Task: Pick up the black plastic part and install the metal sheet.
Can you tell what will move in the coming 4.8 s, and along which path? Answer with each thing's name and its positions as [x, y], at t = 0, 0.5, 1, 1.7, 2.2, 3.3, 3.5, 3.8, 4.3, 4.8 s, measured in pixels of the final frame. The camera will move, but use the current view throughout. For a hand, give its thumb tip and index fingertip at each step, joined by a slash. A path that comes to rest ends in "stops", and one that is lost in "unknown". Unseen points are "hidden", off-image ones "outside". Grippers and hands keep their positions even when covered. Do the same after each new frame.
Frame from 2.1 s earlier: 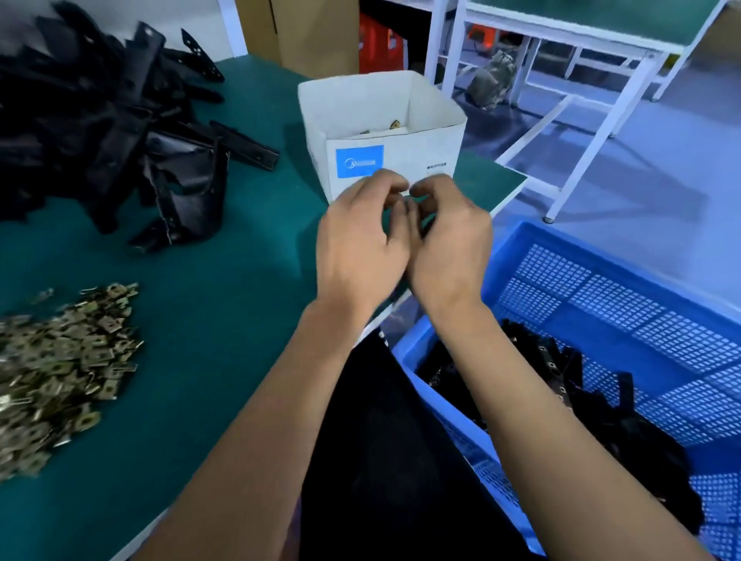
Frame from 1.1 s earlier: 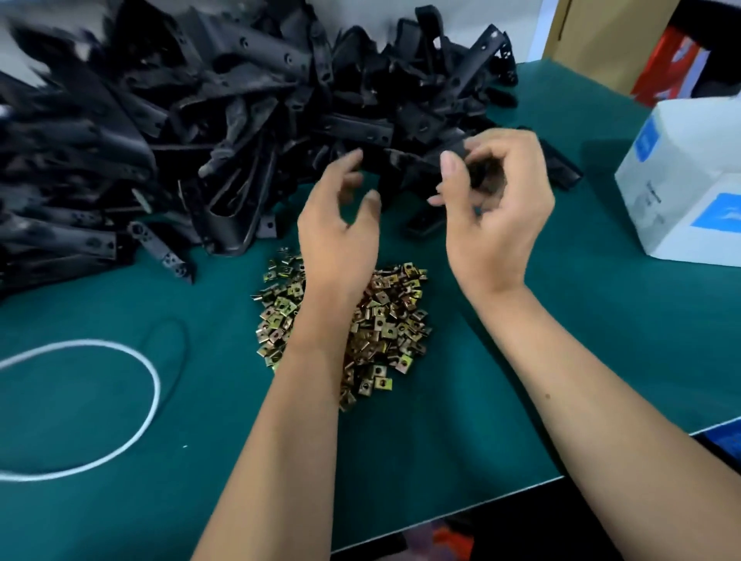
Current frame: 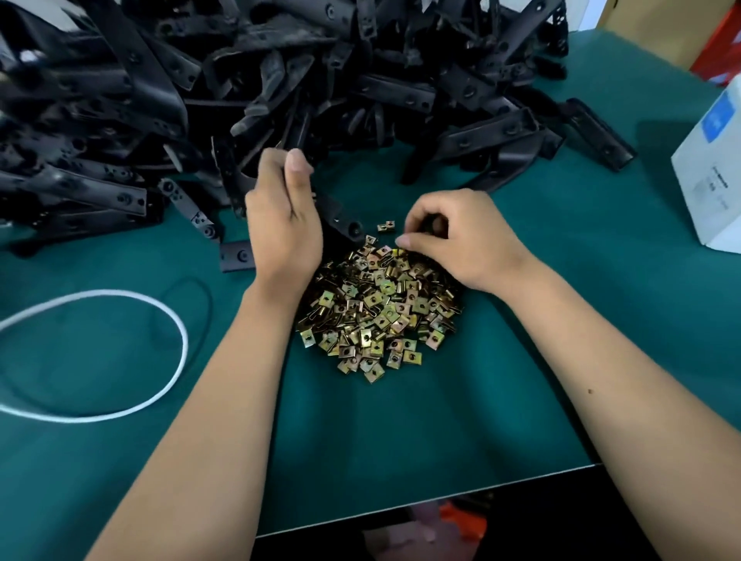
black plastic bracket: [328, 222] [351, 234] [357, 236] [360, 241] [364, 240] [380, 252] [380, 253] [353, 239] [353, 230] [355, 231]
brass metal clip: [401, 244] [381, 202] [379, 201] [377, 204] [376, 206] [383, 210] [370, 205] [351, 199] hidden hidden
brass metal clip: hidden hidden hidden hidden hidden hidden hidden hidden [387, 234] [379, 210]
left hand: [284, 154]/[300, 177] [318, 157]/[339, 174] [330, 156]/[350, 173] [338, 153]/[354, 160] [342, 150]/[349, 184] [371, 151]/[372, 193] [375, 150]/[374, 198] [328, 145]/[340, 171] [333, 159]/[335, 188] [335, 162]/[330, 180]
right hand: [397, 241]/[408, 241] [387, 213]/[378, 194] [386, 198]/[378, 195] [388, 202]/[372, 192] [382, 203]/[379, 202] [385, 211]/[385, 175] [384, 210]/[386, 178] [395, 191]/[391, 187] [382, 232]/[388, 227] [377, 210]/[376, 208]

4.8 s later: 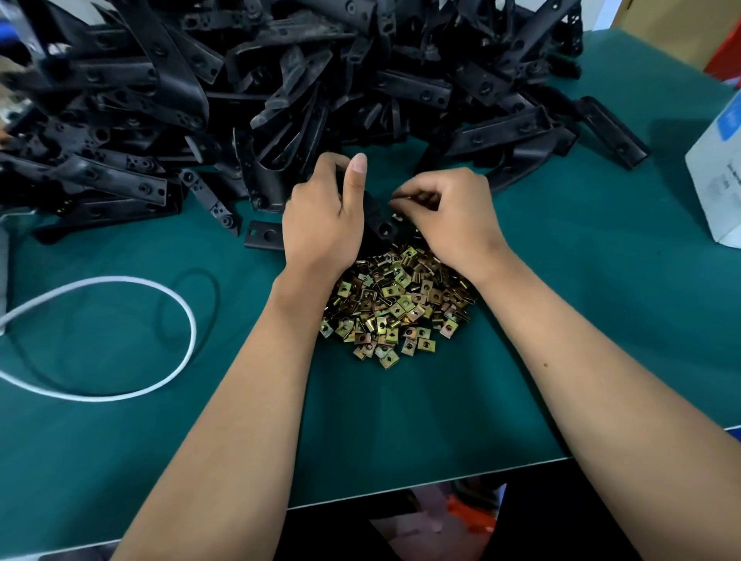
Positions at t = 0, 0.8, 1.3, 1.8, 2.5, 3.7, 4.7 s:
black plastic bracket: [372, 222] [366, 224] [362, 223] [363, 222] [364, 221] [367, 227] [354, 209]
brass metal clip: hidden [358, 189] [352, 187] [352, 187] [352, 186] hidden [339, 186]
brass metal clip: [395, 202] [381, 203] [377, 202] [382, 212] [382, 212] [378, 217] [370, 206]
left hand: [354, 155]/[347, 173] [344, 146]/[347, 169] [337, 146]/[338, 171] [337, 146]/[339, 170] [338, 147]/[339, 169] [332, 143]/[329, 175] [312, 138]/[317, 179]
right hand: [393, 203]/[391, 201] [390, 199]/[380, 193] [386, 201]/[380, 198] [384, 203]/[385, 222] [382, 203]/[386, 222] [378, 205]/[384, 230] [366, 222]/[369, 211]

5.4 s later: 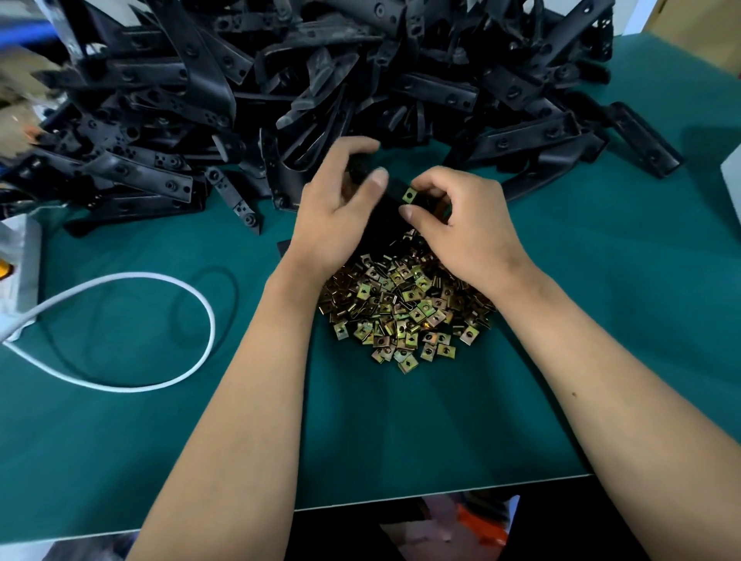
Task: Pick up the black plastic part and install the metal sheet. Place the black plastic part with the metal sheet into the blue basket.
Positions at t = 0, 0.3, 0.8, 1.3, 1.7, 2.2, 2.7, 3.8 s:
black plastic bracket: [388, 211] [390, 202] [389, 210] [604, 171] outside outside hidden hidden
black plastic bracket: [520, 135] [520, 135] [520, 135] [520, 135] [520, 135] [520, 135] [520, 135] [490, 172]
brass metal clip: [373, 183] [377, 181] [376, 190] [595, 146] outside outside hidden hidden
brass metal clip: [409, 196] [410, 197] [410, 205] [638, 170] hidden hidden hidden hidden
left hand: [377, 174]/[379, 157] [390, 208]/[386, 180] [391, 213]/[382, 191] [620, 183]/[611, 141] outside outside outside [416, 188]/[416, 196]
right hand: [403, 208]/[409, 190] [402, 214]/[408, 192] [398, 220]/[410, 205] [592, 211]/[606, 145] outside outside outside [442, 208]/[461, 162]

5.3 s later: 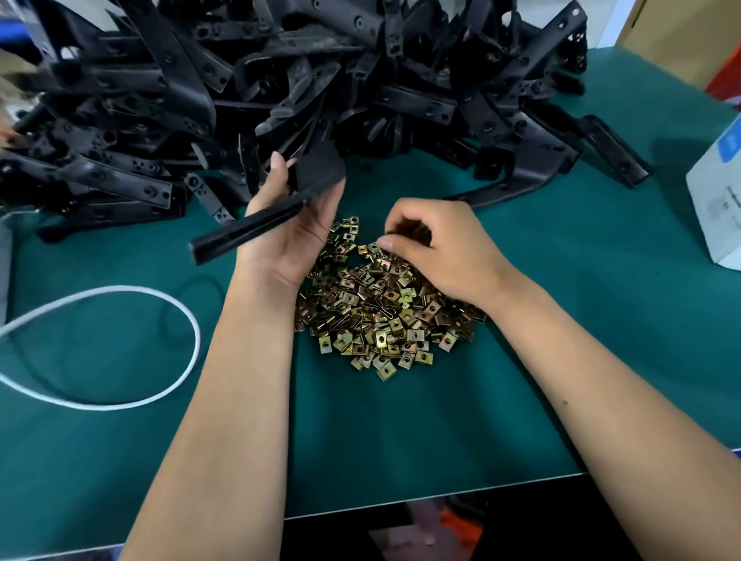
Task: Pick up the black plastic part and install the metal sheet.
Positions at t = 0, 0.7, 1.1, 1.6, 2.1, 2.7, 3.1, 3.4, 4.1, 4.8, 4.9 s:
black plastic bracket: [295, 194] [325, 247] [345, 278] [361, 289] [361, 288] [368, 277] [311, 206] [316, 206] [315, 203] [324, 241] [324, 239]
brass metal clip: [377, 245] [391, 214] [383, 221] [378, 230] [379, 234] [374, 224] hidden hidden hidden [342, 175] [337, 171]
brass metal clip: hidden hidden hidden hidden hidden hidden hidden [397, 252] [396, 230] [412, 190] [419, 192]
left hand: [289, 156]/[317, 157] [325, 208]/[336, 195] [365, 243]/[376, 230] [375, 264]/[357, 250] [383, 265]/[359, 251] [368, 249]/[362, 237] [299, 167]/[315, 176] [302, 164]/[319, 178] [307, 166]/[340, 176] [367, 205]/[365, 191] [365, 209]/[359, 190]
right hand: [380, 242]/[389, 244] [396, 224]/[385, 204] [389, 215]/[383, 240] [381, 220]/[380, 251] [380, 225]/[384, 255] [396, 198]/[389, 239] [402, 237]/[392, 229] [397, 248]/[396, 249] [401, 232]/[390, 225] [417, 200]/[407, 192] [421, 200]/[413, 185]

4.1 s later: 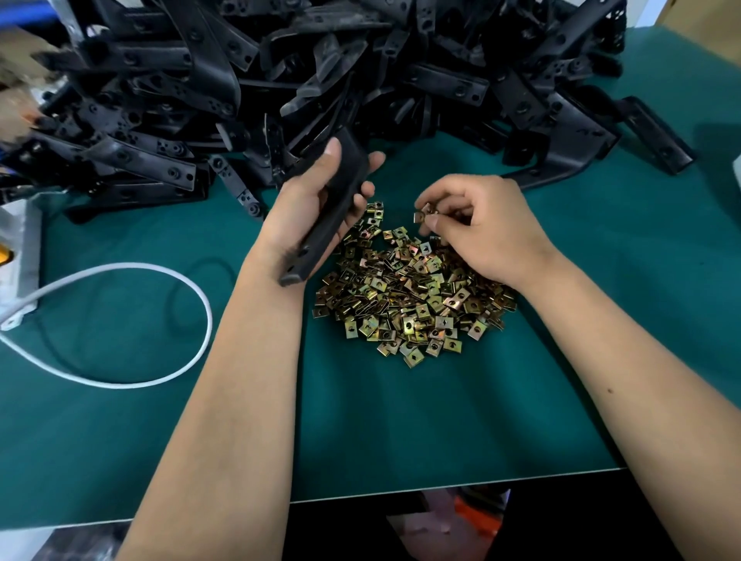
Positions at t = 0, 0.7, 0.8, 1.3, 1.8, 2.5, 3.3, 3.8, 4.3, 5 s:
black plastic bracket: [342, 185] [351, 223] [351, 222] [316, 179] [317, 159] [411, 186] [404, 201] [411, 201] [413, 202] [405, 202]
brass metal clip: hidden [371, 155] [366, 151] [340, 128] [313, 105] [412, 149] [407, 169] [415, 171] [417, 173] [409, 170]
brass metal clip: [424, 214] [442, 172] [449, 175] [440, 177] [471, 168] [454, 176] [432, 200] [434, 203] [438, 205] [426, 200]
left hand: [335, 146]/[368, 157] [396, 187]/[394, 172] [394, 191]/[388, 171] [300, 159]/[319, 157] [336, 145]/[323, 135] [463, 203]/[381, 113] [455, 221]/[394, 152] [466, 228]/[400, 151] [454, 236]/[397, 141] [450, 222]/[377, 142]
right hand: [429, 216]/[418, 208] [448, 182]/[438, 174] [452, 182]/[444, 167] [442, 192]/[437, 175] [471, 185]/[462, 167] [462, 178]/[457, 175] [436, 199]/[435, 194] [436, 201]/[440, 183] [443, 204]/[452, 181] [447, 185]/[433, 199]

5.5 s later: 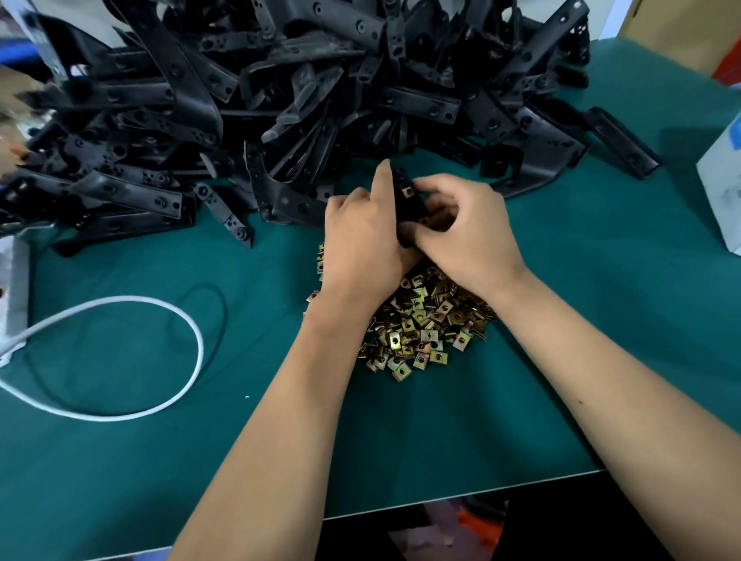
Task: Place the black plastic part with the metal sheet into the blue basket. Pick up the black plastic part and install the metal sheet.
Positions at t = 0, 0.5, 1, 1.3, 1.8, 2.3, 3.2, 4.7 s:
black plastic bracket: [405, 211] [492, 185] outside outside hidden hidden hidden hidden
black plastic bracket: [223, 214] [223, 214] [223, 214] [223, 214] [223, 214] [223, 214] [203, 211] [259, 198]
brass metal clip: [408, 192] [618, 341] outside outside hidden hidden hidden hidden
left hand: [410, 235]/[373, 160] [476, 227]/[456, 131] outside outside outside [480, 220]/[499, 188] [142, 217]/[180, 218] [344, 183]/[310, 149]
right hand: [402, 225]/[408, 182] [488, 210]/[497, 169] outside outside outside [520, 254]/[520, 256] [217, 242]/[230, 248] [377, 247]/[375, 238]

